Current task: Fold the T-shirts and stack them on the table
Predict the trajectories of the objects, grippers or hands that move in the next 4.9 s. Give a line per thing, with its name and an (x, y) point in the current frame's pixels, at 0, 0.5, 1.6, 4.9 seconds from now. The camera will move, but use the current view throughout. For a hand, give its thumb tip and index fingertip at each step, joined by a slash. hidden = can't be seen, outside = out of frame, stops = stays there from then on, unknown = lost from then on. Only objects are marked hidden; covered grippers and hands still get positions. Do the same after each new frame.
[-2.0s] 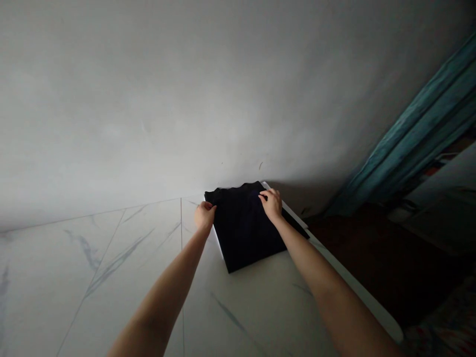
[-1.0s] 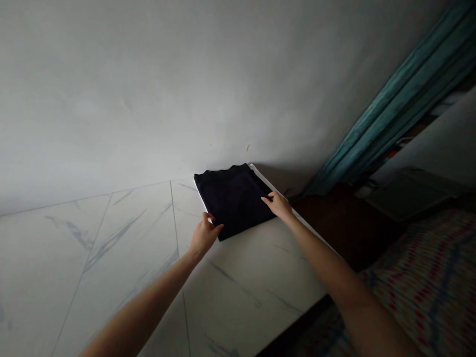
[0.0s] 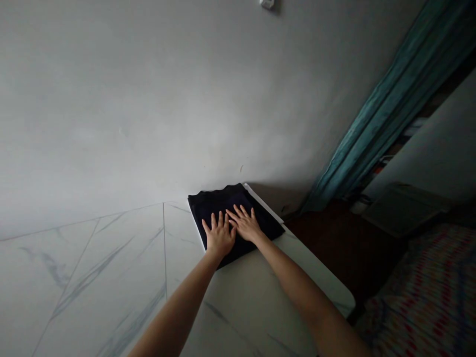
left hand: (235, 228)/(228, 215) (228, 217)/(220, 207) (227, 226)/(222, 215) unknown
right hand: (229, 222)/(227, 212) (229, 210)/(229, 201) (224, 216)/(224, 209) (230, 332)/(237, 296)

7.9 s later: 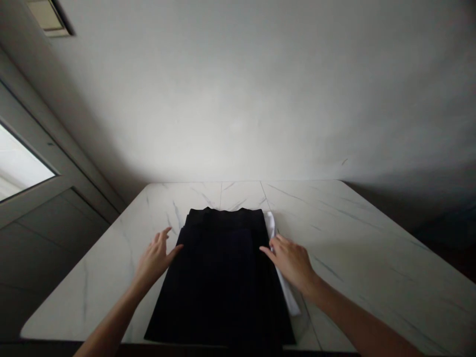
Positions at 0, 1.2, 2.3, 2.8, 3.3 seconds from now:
navy T-shirt: (222, 278) (142, 201) (125, 231) (125, 231) hidden
black T-shirt: hidden (210, 279) (205, 258) (134, 134) (140, 231)
left hand: (183, 244)/(177, 233) (107, 214)/(100, 212) (174, 216)/(175, 214) (65, 89)/(59, 80) unknown
right hand: (260, 249)/(264, 248) (153, 218)/(148, 217) (220, 214)/(226, 211) (146, 110)/(138, 106) (177, 270)/(172, 263)

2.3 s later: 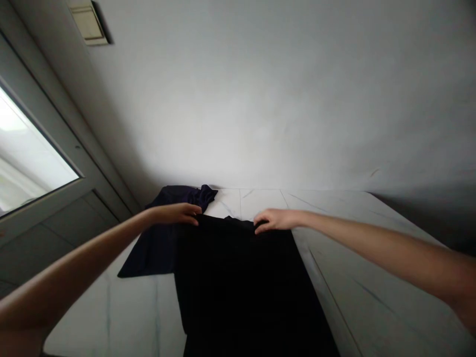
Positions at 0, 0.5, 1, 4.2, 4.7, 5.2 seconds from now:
black T-shirt: (242, 278) (172, 141) (168, 242) hidden hidden hidden
black T-shirt: hidden hidden hidden (164, 91) (148, 260) (155, 249)
left hand: (205, 227)/(204, 225) (113, 95)/(106, 87) unknown
right hand: (254, 227)/(260, 224) (186, 117)/(178, 113) (207, 288)/(201, 279) (211, 47)/(202, 28) (148, 303)/(141, 288) (254, 247)/(248, 244)

